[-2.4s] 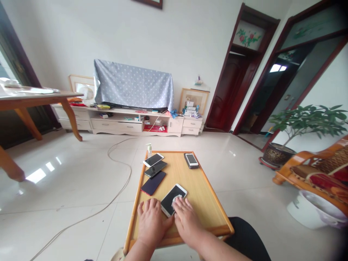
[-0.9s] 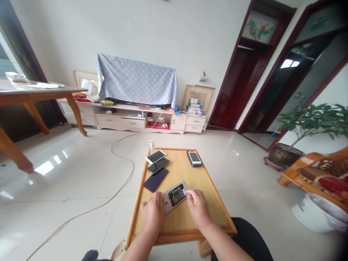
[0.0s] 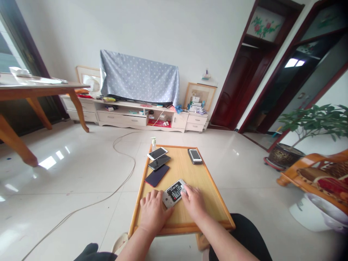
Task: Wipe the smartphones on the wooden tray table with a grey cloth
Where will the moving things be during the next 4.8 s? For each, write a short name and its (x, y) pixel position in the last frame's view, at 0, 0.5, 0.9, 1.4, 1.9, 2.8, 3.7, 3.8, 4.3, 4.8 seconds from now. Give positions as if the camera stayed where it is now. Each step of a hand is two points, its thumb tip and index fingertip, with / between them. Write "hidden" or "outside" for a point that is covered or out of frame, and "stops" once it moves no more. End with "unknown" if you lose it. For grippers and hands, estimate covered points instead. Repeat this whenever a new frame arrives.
white smartphone with black-patterned back: (174, 194) (171, 194) (171, 194) (170, 195) (171, 194) (188, 192) (190, 192) (188, 192) (189, 190) (184, 193)
grey cloth: (183, 189) (176, 190) (171, 190) (174, 189) (176, 188) hidden hidden hidden hidden hidden
left hand: (170, 207)/(164, 195) (168, 206)/(163, 196) (167, 206)/(163, 194) (168, 205)/(161, 187) (166, 206)/(162, 190) (181, 206)/(178, 190) (182, 207)/(179, 191) (182, 207)/(179, 192) (179, 206)/(176, 189) (180, 208)/(175, 188)
right hand: (183, 194)/(181, 187) (175, 197)/(173, 188) (174, 198)/(168, 191) (173, 188)/(169, 181) (175, 195)/(172, 187) (197, 190)/(193, 182) (193, 196)/(188, 187) (194, 193)/(190, 184) (185, 197)/(179, 189) (188, 187)/(185, 179)

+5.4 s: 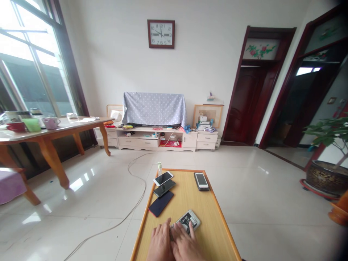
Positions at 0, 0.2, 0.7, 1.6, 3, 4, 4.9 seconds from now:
grey cloth: hidden (187, 215) (191, 219) (176, 226) (191, 217) (193, 224) (200, 233)
left hand: (172, 242)/(171, 221) (176, 245)/(171, 220) (179, 244)/(174, 222) (180, 243)/(174, 220) (178, 249)/(175, 227) (182, 246)/(177, 230) (182, 232)/(178, 230)
right hand: (175, 237)/(170, 225) (185, 226)/(183, 215) (192, 231)/(191, 218) (182, 227)/(177, 220) (191, 225)/(191, 215) (193, 238)/(192, 223) (198, 227)/(191, 217)

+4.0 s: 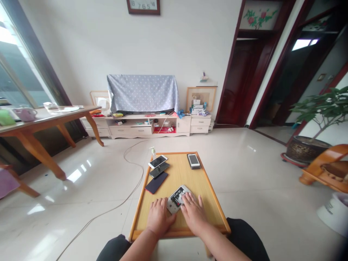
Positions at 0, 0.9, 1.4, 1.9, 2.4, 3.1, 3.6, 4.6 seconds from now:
white smartphone with black-patterned back: (178, 199) (176, 196) (174, 194) (172, 193) (183, 174) (192, 156) (190, 157) (193, 160)
grey cloth: (185, 197) (191, 203) (194, 207) stops
left hand: (173, 214)/(169, 202) (172, 203)/(169, 202) (166, 192)/(167, 194) (164, 185)/(163, 193) (159, 187)/(157, 185) (153, 189)/(152, 185) (154, 189)/(153, 185) (156, 189)/(152, 182)
right hand: (183, 207)/(182, 196) (187, 198)/(181, 191) (178, 190)/(177, 186) (175, 205)/(171, 182) (180, 178)/(184, 166) (185, 155)/(192, 154) (183, 157)/(191, 154) (182, 165)/(186, 161)

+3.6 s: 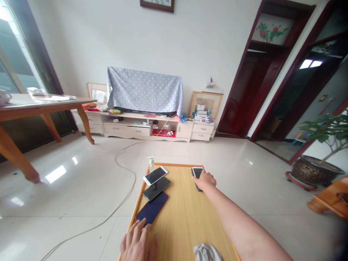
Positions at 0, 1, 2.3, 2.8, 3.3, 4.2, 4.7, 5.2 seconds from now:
red smartphone with dark blue screen: (152, 208) (152, 208) (179, 245) (181, 247) (179, 245) (175, 250) (181, 247) (178, 246)
grey cloth: (207, 254) (207, 254) (199, 243) (180, 252) (182, 240) (178, 230) (181, 245) (181, 236)
left hand: (151, 237)/(150, 227) (156, 238)/(150, 221) outside outside outside outside outside outside
right hand: (194, 177)/(203, 173) (196, 194)/(199, 187) outside outside outside outside/(168, 260) outside outside

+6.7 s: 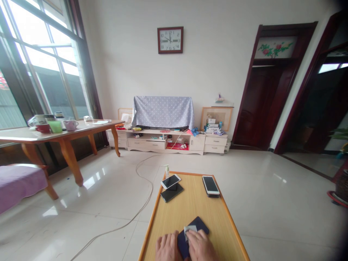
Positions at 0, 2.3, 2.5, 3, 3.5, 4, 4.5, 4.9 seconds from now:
red smartphone with dark blue screen: (192, 235) (200, 228) (199, 228) (199, 240) (204, 247) (203, 232) (200, 236) (207, 243)
grey cloth: (190, 231) (195, 241) (192, 241) (194, 231) (206, 223) (200, 243) (214, 233) (224, 235)
left hand: (183, 257)/(178, 235) (186, 248)/(186, 251) (188, 251)/(187, 252) (190, 239)/(191, 246) (194, 236)/(194, 243) (188, 232)/(189, 239) (192, 239)/(192, 242) outside/(203, 251)
right hand: (193, 242)/(185, 234) (195, 239)/(194, 240) (192, 240)/(193, 245) (197, 226)/(194, 230) (218, 215)/(215, 218) (194, 240)/(194, 249) (217, 221)/(214, 227) (220, 234)/(219, 230)

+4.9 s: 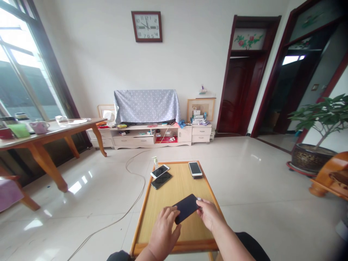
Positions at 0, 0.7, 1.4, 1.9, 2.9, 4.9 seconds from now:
red smartphone with dark blue screen: (185, 208) (184, 210) (178, 211) (176, 210) (178, 207) (175, 205)
grey cloth: (199, 201) (200, 203) (188, 202) (178, 206) (171, 213) hidden
left hand: (178, 223)/(181, 213) (176, 228)/(173, 208) (173, 226)/(170, 206) (169, 225)/(165, 204) (168, 222)/(163, 203) (172, 218)/(171, 216)
right hand: (196, 200)/(196, 198) (202, 197)/(200, 199) (191, 202)/(189, 202) (178, 213)/(176, 208) (173, 223)/(167, 219) unknown

